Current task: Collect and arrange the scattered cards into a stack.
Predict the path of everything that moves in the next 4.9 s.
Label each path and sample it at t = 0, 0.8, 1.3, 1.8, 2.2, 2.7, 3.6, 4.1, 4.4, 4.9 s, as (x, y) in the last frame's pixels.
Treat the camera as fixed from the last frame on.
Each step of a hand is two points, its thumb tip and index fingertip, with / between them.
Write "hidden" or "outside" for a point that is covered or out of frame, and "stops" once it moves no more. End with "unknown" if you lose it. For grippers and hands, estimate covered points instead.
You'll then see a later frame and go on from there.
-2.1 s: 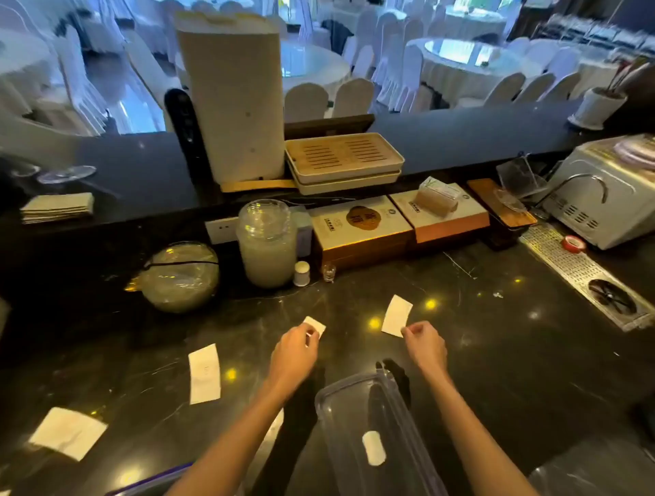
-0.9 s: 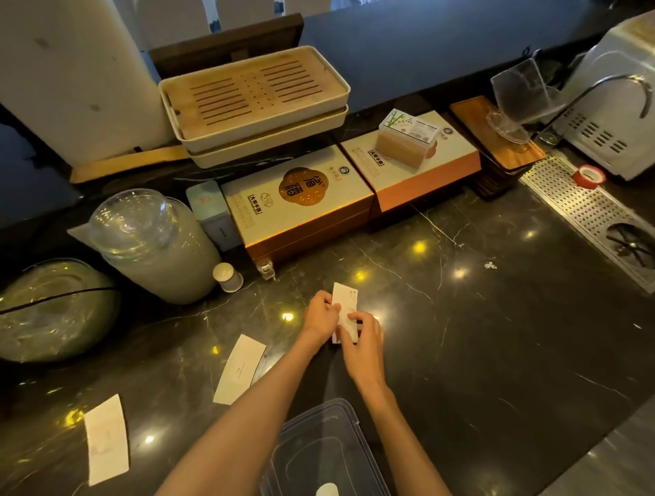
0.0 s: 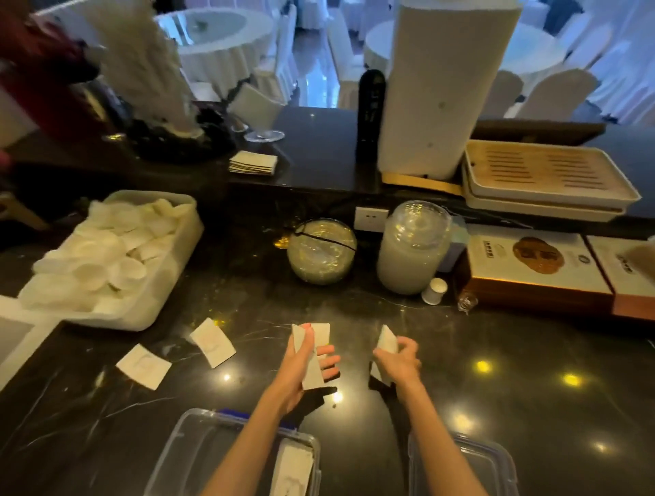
gathered stack of white cards: (307, 360) (196, 360) (156, 336) (128, 357) (140, 354) (123, 364) (91, 382) (61, 392) (57, 402) (66, 394)
white card: (321, 340) (314, 339) (169, 332) (139, 338) (153, 333) (137, 346) hidden hidden hidden hidden
white card: (213, 342) (213, 342) (213, 342) (213, 342) (213, 342) (213, 342) (188, 346) hidden hidden hidden
left hand: (315, 330)/(313, 328) (201, 342)/(204, 329) (163, 307)/(169, 310) (113, 320)/(151, 325) (118, 318)/(147, 318) (110, 332)/(132, 334) (86, 350)/(93, 350) (59, 361)/(78, 358) (41, 372)/(49, 365) (62, 356)/(67, 357)
right hand: (371, 351)/(396, 338) (291, 353)/(324, 347) (147, 351)/(159, 343) (120, 364)/(136, 340) (152, 337)/(149, 310) (129, 353)/(133, 331) (183, 350)/(197, 331) (59, 402)/(45, 401) (117, 362)/(114, 351) (126, 365)/(121, 357)

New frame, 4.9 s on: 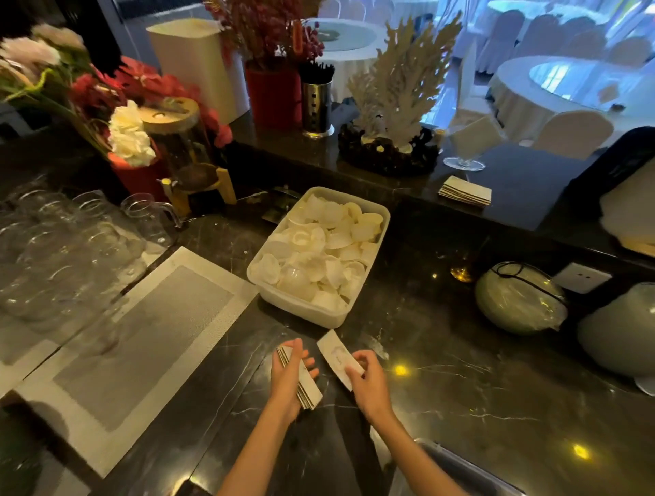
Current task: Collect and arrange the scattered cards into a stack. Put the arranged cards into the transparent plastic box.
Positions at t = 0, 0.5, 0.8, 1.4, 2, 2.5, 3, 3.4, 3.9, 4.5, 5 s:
gathered stack of white cards: (302, 378) (383, 346) (446, 326) (448, 328) (478, 342) (469, 345) (468, 345) (466, 329) (485, 175) (471, 190) (487, 246)
left hand: (303, 341)/(299, 342) (378, 311)/(384, 310) (445, 287)/(442, 290) (450, 300)/(443, 295) (461, 340)/(471, 326) (450, 347)/(459, 327) (450, 342)/(464, 321) (450, 327)/(456, 302) (470, 165)/(461, 167) (466, 182)/(449, 179) (479, 244)/(473, 230)
right hand: (348, 366)/(348, 357) (402, 355)/(405, 340) (462, 340)/(455, 333) (465, 343)/(475, 325) (496, 359)/(497, 338) (486, 361)/(501, 333) (476, 362)/(490, 339) (479, 344)/(492, 319) (499, 177)/(498, 181) (485, 194)/(488, 197) (501, 260)/(512, 242)

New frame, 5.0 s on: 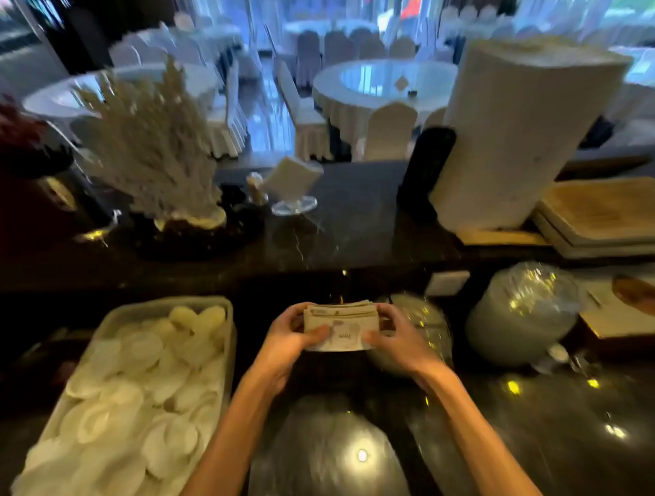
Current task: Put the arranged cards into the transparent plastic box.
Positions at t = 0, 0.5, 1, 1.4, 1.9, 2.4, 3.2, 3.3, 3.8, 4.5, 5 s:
gathered stack of white cards: (341, 326) (391, 470) (390, 480) (386, 467) (396, 462) (390, 464) outside outside outside outside outside
left hand: (330, 332)/(319, 309) (385, 492)/(368, 451) (366, 465)/(371, 447) (363, 447)/(370, 447) (368, 441)/(382, 444) (364, 439)/(378, 447) outside outside outside outside outside
right hand: (363, 336)/(365, 308) (400, 486)/(415, 444) (407, 470)/(413, 441) (401, 448)/(402, 439) (414, 433)/(403, 429) (411, 439)/(398, 444) outside outside outside outside outside

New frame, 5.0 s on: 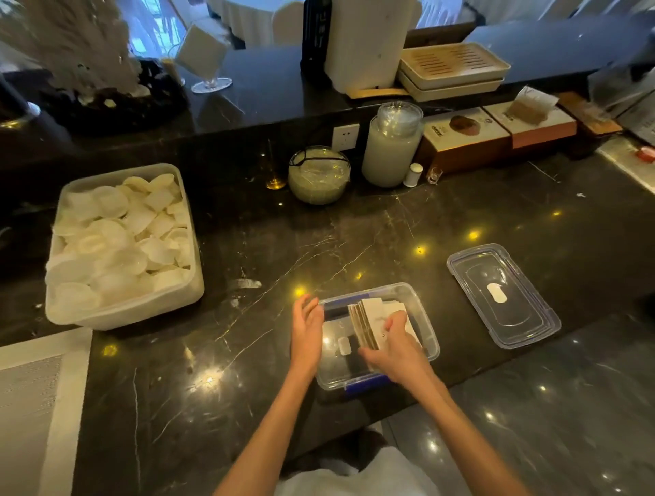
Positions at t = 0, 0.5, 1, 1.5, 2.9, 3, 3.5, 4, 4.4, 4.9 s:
gathered stack of white cards: (370, 323) (353, 319) (356, 322) (359, 321) (362, 327) (362, 327) (363, 328) (341, 326) stops
clear plastic box with blue latches: (370, 337) (368, 337) (366, 337) (366, 337) (366, 337) (366, 337) (366, 337) (365, 336) (339, 332) (337, 323)
left hand: (325, 305)/(317, 291) (323, 343)/(300, 301) (340, 327)/(328, 312) (357, 331)/(355, 314) (359, 330)/(351, 318) (359, 330)/(350, 318) (359, 331)/(350, 318) (318, 348)/(297, 324) (294, 353)/(290, 327) (341, 266)/(332, 250)
right hand: (358, 349)/(383, 325) (356, 338)/(366, 315) (346, 340)/(365, 322) (356, 333)/(361, 321) (384, 346)/(376, 316) (384, 345)/(376, 315) (386, 347)/(375, 321) (418, 313)/(415, 304) (394, 309)/(389, 305) (457, 279)/(446, 283)

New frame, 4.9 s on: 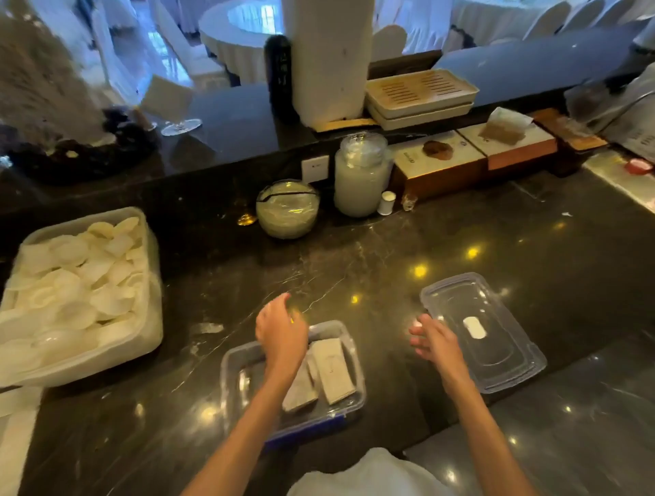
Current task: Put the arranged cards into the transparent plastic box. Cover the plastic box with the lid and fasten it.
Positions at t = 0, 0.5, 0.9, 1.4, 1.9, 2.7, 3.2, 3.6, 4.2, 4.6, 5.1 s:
clear plastic box with blue latches: (294, 384) (294, 384) (294, 384) (294, 384) (294, 384) (294, 384) (294, 384) (303, 389) (291, 334) (292, 320) (291, 318)
clear plastic lid: (481, 330) (486, 329) (484, 332) (378, 268) (285, 349) (292, 377) (296, 377) (296, 380) (284, 324) (286, 310) (285, 308)
left hand: (294, 311)/(286, 293) (458, 285)/(454, 276) (449, 291)/(445, 288) (317, 253)/(317, 258) (216, 355)/(205, 347) (238, 391)/(229, 380) (242, 390)/(227, 385) (239, 395)/(228, 381) (260, 352)/(242, 350) (268, 318)/(249, 322) (266, 317)/(246, 317)
right hand: (422, 319)/(413, 323) (522, 371)/(538, 378) (529, 369)/(530, 366) (446, 265)/(439, 275) (341, 338)/(336, 323) (349, 360)/(353, 343) (351, 361)/(348, 352) (348, 365)/(342, 350) (289, 318)/(312, 277) (294, 306)/(307, 276) (293, 304)/(306, 276)

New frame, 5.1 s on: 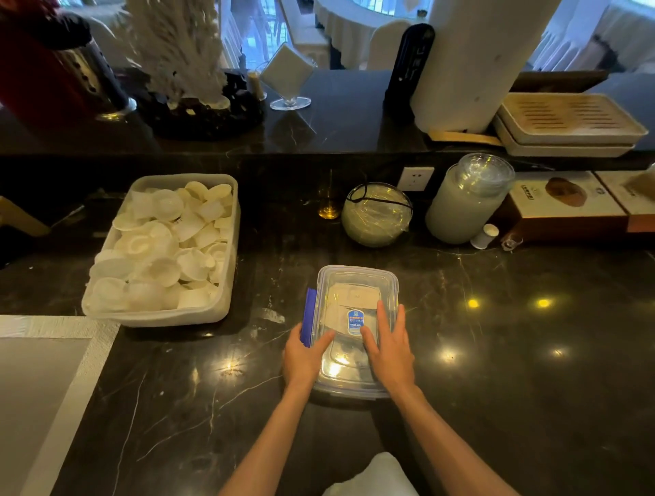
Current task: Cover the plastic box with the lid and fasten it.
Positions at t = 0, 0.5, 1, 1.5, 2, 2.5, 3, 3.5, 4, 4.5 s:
clear plastic box with blue latches: (353, 336) (354, 336) (355, 336) (356, 337) (352, 334) (333, 334) (337, 329) (339, 315) (321, 287) (306, 273)
clear plastic lid: (354, 328) (355, 328) (355, 330) (357, 330) (352, 327) (332, 327) (337, 323) (339, 308) (321, 279) (304, 264)
left hand: (333, 331)/(310, 322) (331, 329)/(316, 315) (329, 328)/(313, 315) (330, 328)/(314, 315) (326, 329)/(308, 318) (349, 362)/(330, 365) (289, 354)/(278, 326) (309, 357)/(301, 320) (299, 331)/(293, 293) (278, 317)/(277, 279)
right hand: (363, 327)/(383, 300) (363, 327)/(383, 301) (372, 329)/(409, 304) (380, 334)/(407, 328) (379, 331)/(398, 316) (346, 294)/(341, 277) (383, 351)/(399, 320) (386, 342)/(397, 310) (359, 326)/(365, 288) (345, 309)/(344, 271)

